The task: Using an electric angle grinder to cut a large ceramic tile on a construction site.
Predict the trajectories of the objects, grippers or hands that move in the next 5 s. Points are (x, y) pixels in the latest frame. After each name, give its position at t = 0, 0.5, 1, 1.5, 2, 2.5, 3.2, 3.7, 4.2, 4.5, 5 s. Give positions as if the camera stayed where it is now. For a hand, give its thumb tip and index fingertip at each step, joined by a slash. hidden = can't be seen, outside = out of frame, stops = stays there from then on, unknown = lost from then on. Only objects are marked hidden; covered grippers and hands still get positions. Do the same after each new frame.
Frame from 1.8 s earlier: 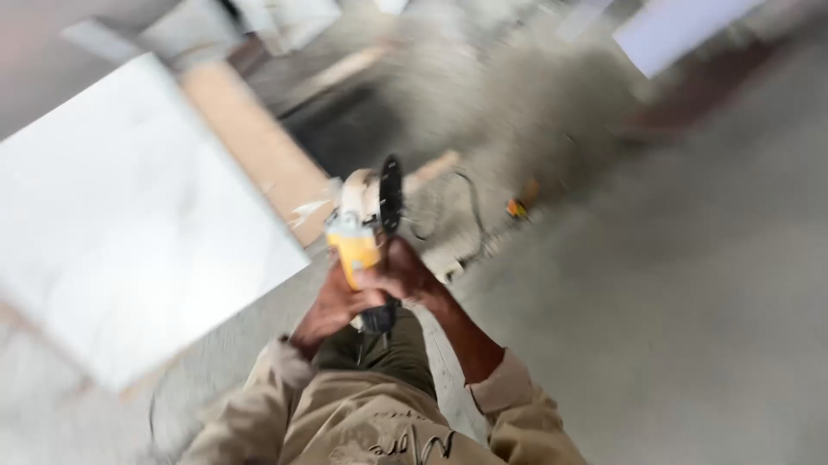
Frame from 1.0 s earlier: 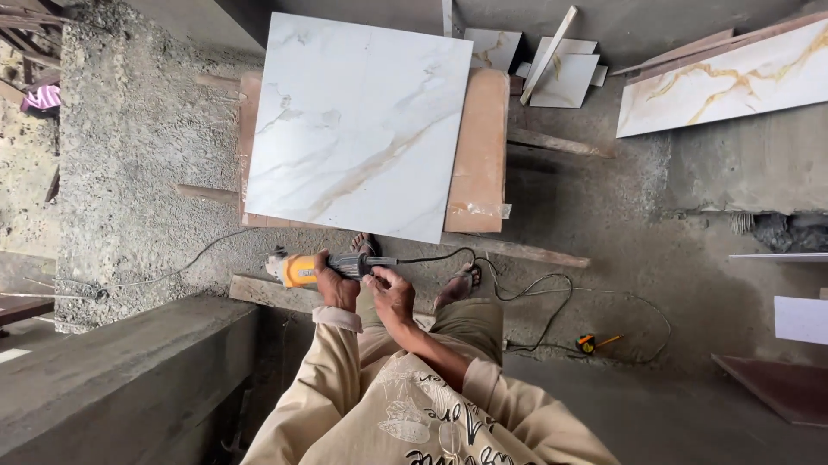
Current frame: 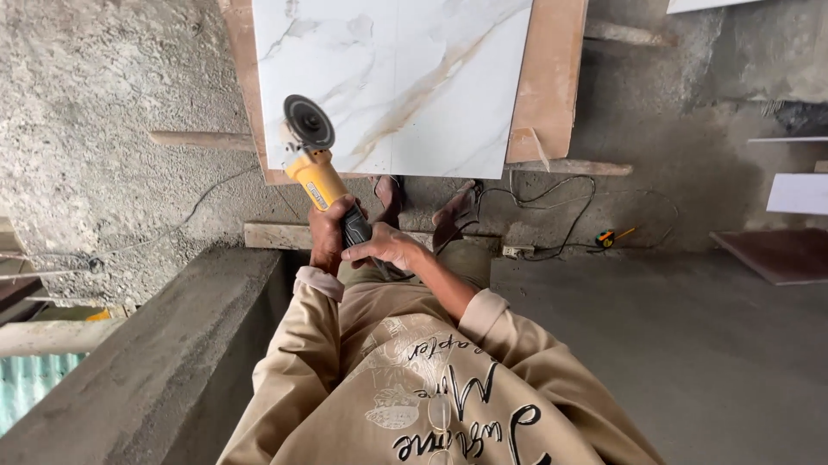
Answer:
yellow corded angle grinder: (320, 181) (356, 117) outside outside stops
left hand: (354, 198)/(350, 200) (383, 136)/(361, 137) outside outside stops
right hand: (332, 257)/(343, 254) (368, 184)/(371, 169) (467, 107)/(494, 51) stops

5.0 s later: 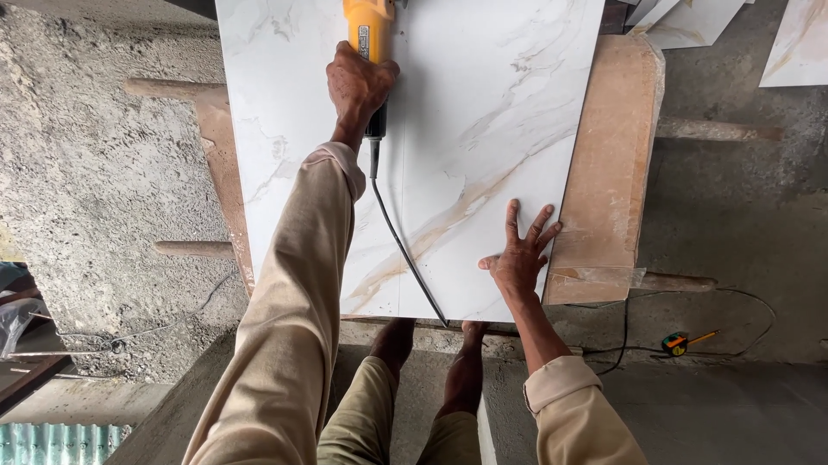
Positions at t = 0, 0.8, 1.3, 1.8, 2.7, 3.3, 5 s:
yellow corded angle grinder: (370, 36) (368, 39) (371, 57) (382, 113) (381, 114) (380, 115) hidden
left hand: (386, 66)/(359, 62) (383, 67)/(356, 61) (382, 76)/(365, 71) (387, 73)/(378, 85) (386, 71)/(369, 74) (382, 76)/(367, 76) unknown

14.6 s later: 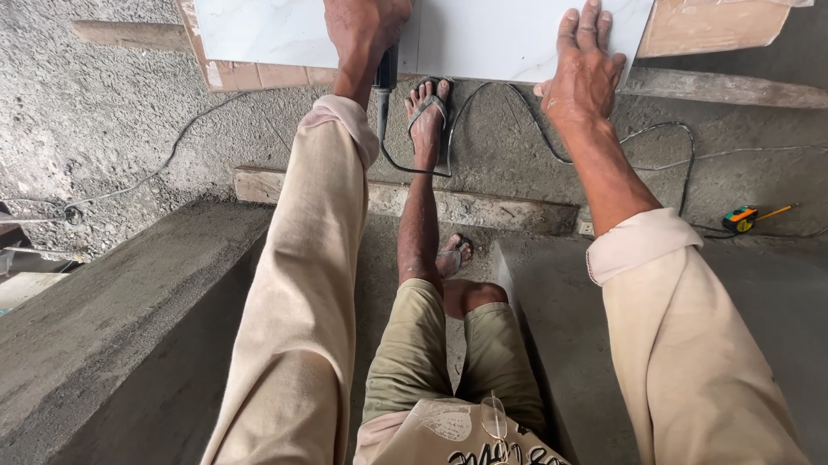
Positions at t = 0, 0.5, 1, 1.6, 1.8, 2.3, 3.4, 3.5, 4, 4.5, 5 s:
yellow corded angle grinder: hidden (388, 27) (383, 15) (378, 24) (377, 32) (374, 44) (371, 73) (372, 75) (370, 86) (370, 100) (369, 112)
right hand: (541, 90)/(576, 9) (541, 88)/(575, 10) (540, 89)/(574, 10) (538, 88)/(575, 6) (536, 90)/(573, 9) (539, 87)/(560, 29) (544, 75)/(564, 63) (543, 76)/(566, 62) (544, 75)/(565, 63) (541, 75)/(564, 68) (538, 75)/(565, 47)

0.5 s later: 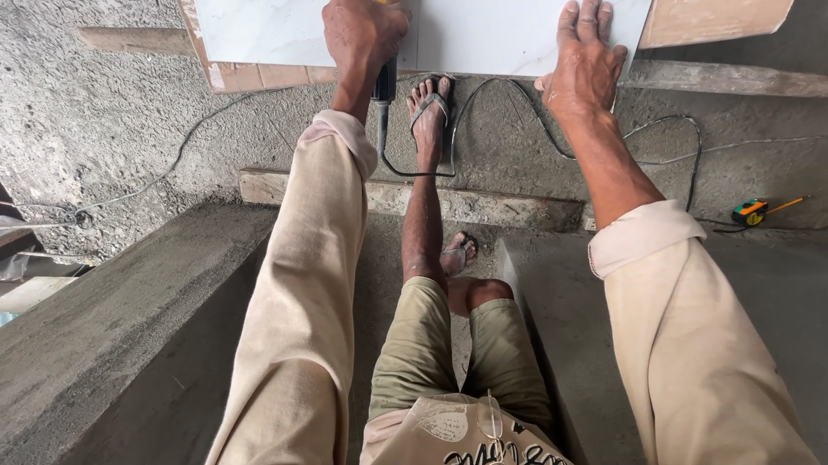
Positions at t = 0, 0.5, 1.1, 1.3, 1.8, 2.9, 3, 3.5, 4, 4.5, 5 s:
yellow corded angle grinder: (386, 26) (380, 13) (375, 23) (374, 31) (372, 43) (370, 72) (370, 74) (368, 85) (369, 99) (368, 111) (368, 127)
left hand: (396, 18)/(387, 27) (396, 33)/(381, 38) (397, 51)/(381, 55) (400, 59)/(367, 54) (401, 69)/(362, 66) (391, 102)/(356, 95) (390, 105)/(355, 95) (391, 115)/(353, 105) (390, 129)/(355, 118) (388, 140)/(356, 131) (390, 159)/(356, 144)
right hand: (542, 83)/(574, 3) (540, 84)/(574, 3) (538, 84)/outside (536, 85)/(572, 2) (539, 83)/(559, 23) (545, 71)/(564, 58) (543, 72)/(566, 56) (544, 71)/(565, 58) (542, 71)/(564, 63) (538, 70)/(565, 41) (546, 75)/(557, 23)

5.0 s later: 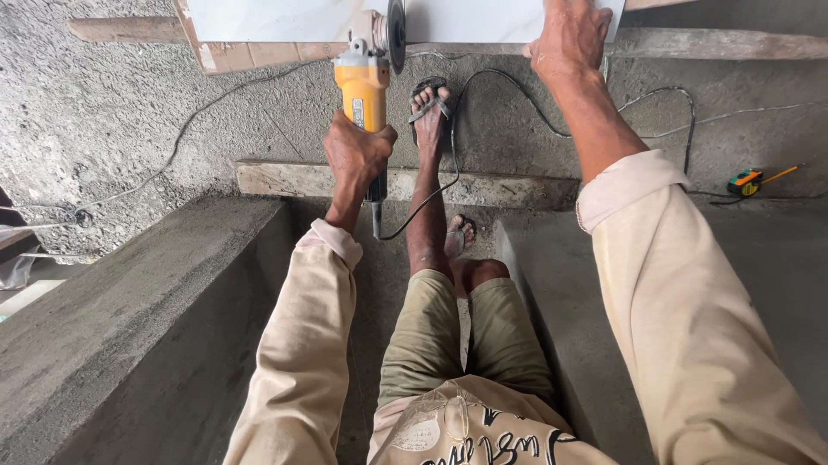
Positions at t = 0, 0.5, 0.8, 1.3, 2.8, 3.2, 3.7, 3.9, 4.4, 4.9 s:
yellow corded angle grinder: (365, 103) (316, 11) outside outside outside outside outside outside outside outside
left hand: (388, 134)/(354, 121) (351, 51)/(316, 37) outside outside outside outside outside outside outside outside
right hand: (538, 44)/outside outside outside outside outside outside outside outside outside outside

